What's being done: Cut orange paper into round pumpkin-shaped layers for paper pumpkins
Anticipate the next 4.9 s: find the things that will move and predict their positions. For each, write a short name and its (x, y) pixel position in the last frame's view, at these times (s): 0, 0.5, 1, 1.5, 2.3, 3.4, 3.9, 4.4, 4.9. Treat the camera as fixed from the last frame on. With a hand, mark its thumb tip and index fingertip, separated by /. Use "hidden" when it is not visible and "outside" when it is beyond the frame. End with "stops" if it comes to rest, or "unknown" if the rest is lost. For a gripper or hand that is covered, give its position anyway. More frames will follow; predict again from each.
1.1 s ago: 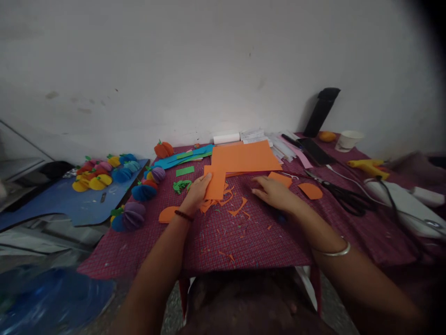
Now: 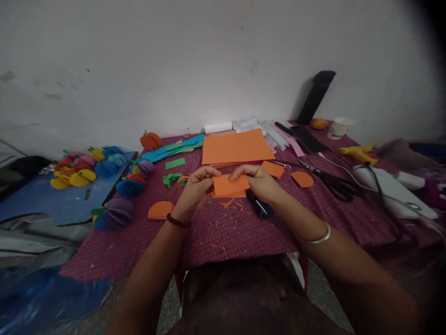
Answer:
small orange paper sheets: (230, 185) (232, 177) (232, 178) (233, 178) (232, 175) (229, 176) (226, 173) (227, 178) (237, 189)
left hand: (217, 181)/(218, 175) (222, 174)/(220, 179) (226, 178)/(217, 184) (227, 180)/(217, 185) (228, 180)/(218, 184) (224, 180)/(216, 183) (232, 181)/(229, 180) (231, 187)/(229, 184) (238, 195)/(233, 197)
right hand: (235, 178)/(231, 180) (240, 172)/(233, 174) (239, 169)/(235, 171) (240, 169)/(235, 171) (236, 172)/(233, 169) (232, 174)/(234, 170) (230, 177)/(230, 166) (230, 182)/(244, 183) (232, 179)/(240, 184)

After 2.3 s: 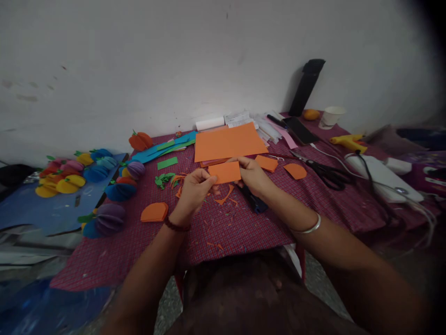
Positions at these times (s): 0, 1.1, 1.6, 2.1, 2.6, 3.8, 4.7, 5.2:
small orange paper sheets: (224, 172) (222, 173) (218, 170) (219, 175) (229, 185) (214, 179) (222, 175) (212, 165)
left hand: (220, 177)/(210, 182) (217, 177)/(208, 181) (224, 178)/(221, 177) (223, 184)/(222, 181) (231, 192)/(227, 194) (208, 165)/(212, 176) (218, 176)/(215, 175) (208, 169)/(209, 176)
right hand: (228, 169)/(225, 166) (224, 171)/(226, 167) (222, 174)/(222, 162) (222, 179)/(236, 180) (224, 176)/(233, 180) (234, 165)/(227, 167) (230, 165)/(228, 174) (234, 162)/(227, 169)

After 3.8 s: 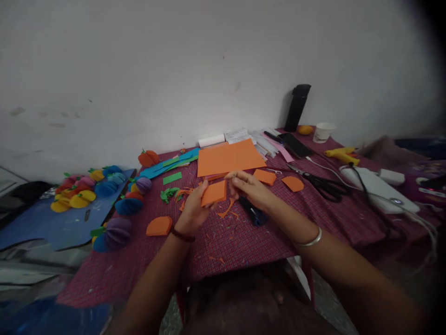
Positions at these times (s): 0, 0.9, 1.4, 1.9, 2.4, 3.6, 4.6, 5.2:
small orange paper sheets: (215, 193) (222, 189) (213, 180) (215, 186) (215, 184) (228, 190) (227, 193) (223, 216)
left hand: (209, 179)/(213, 190) (219, 190)/(216, 189) (209, 184)/(211, 189) (210, 184)/(212, 186) (209, 184)/(211, 190) (223, 195)/(220, 193) (221, 200)/(222, 203) (223, 206)/(222, 213)
right hand: (232, 179)/(227, 181) (229, 180)/(228, 188) (232, 177)/(227, 183) (227, 188)/(220, 180) (225, 195)/(222, 171) (231, 187)/(224, 180) (237, 179)/(230, 174) (224, 200)/(225, 204)

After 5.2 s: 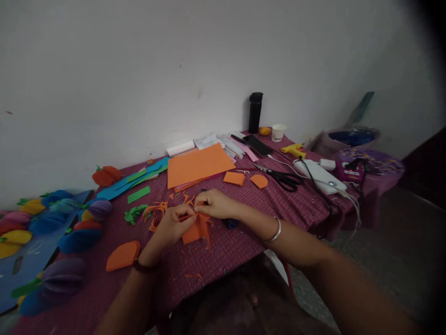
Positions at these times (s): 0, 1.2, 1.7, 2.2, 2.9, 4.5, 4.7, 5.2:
small orange paper sheets: (196, 228) (184, 199) (184, 197) (187, 203) (195, 204) (184, 204) (181, 204) (175, 204)
left hand: (195, 217)/(194, 224) (176, 198)/(174, 207) (178, 198)/(177, 207) (180, 200)/(180, 204) (192, 208)/(192, 201) (178, 199)/(180, 204) (174, 197)/(176, 204) (163, 197)/(167, 206)
right hand: (196, 210)/(197, 214) (195, 195)/(190, 196) (191, 206)/(187, 195) (191, 210)/(186, 197) (212, 180)/(211, 178) (237, 181)/(230, 178) (220, 181)/(216, 178) (182, 219)/(178, 196)

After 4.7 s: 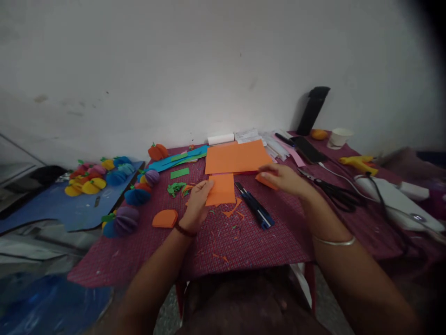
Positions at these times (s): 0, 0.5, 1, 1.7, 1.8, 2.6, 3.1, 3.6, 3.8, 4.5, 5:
small orange paper sheets: (221, 189) (217, 187) (217, 187) (218, 189) (218, 189) (231, 195) (233, 193) (233, 193) (232, 198) (229, 201) (236, 189)
left hand: (216, 181)/(216, 187) (208, 179)/(209, 187) (209, 179)/(209, 186) (210, 179)/(209, 186) (210, 179)/(209, 187) (226, 194)/(226, 183) (225, 192)/(225, 180) (216, 181)/(218, 178) (228, 190)/(226, 192) (228, 190)/(224, 191) (224, 180)/(226, 192)
right hand: (261, 177)/(256, 173) (225, 202)/(220, 181) (224, 204)/(219, 182) (223, 205)/(220, 182) (223, 203)/(220, 184) (259, 172)/(258, 169) (248, 176)/(244, 185) (238, 191)/(240, 194) (236, 194)/(241, 199) (232, 193)/(230, 196) (247, 182)/(249, 188)

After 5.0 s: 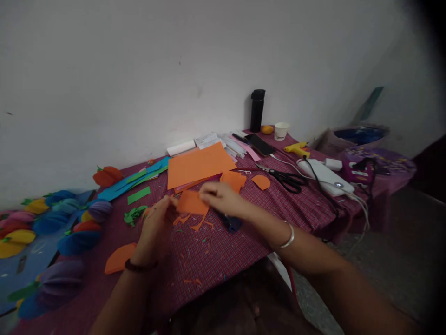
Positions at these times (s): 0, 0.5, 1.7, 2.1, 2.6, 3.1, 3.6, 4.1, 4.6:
small orange paper sheets: (193, 203) (244, 152) (226, 173) (193, 216) (190, 196) (187, 214) (194, 220) (188, 210) (183, 202)
stack of folded orange paper rectangles: (233, 181) (236, 179) (216, 191) (192, 218) (191, 195) (189, 214) (195, 219) (189, 210) (184, 201)
left hand: (180, 197)/(184, 208) (230, 192)/(237, 185) (209, 195)/(211, 202) (187, 222)/(186, 213) (189, 204)/(192, 203) (167, 203)/(183, 197) (188, 207)/(193, 203) (190, 213)/(191, 209) (178, 203)/(177, 204)
right hand: (203, 193)/(206, 198) (250, 154)/(247, 154) (235, 174)/(227, 171) (202, 211)/(198, 212) (190, 201)/(186, 195) (181, 228)/(178, 218) (189, 229)/(181, 217) (193, 219)/(190, 220) (182, 215)/(188, 213)

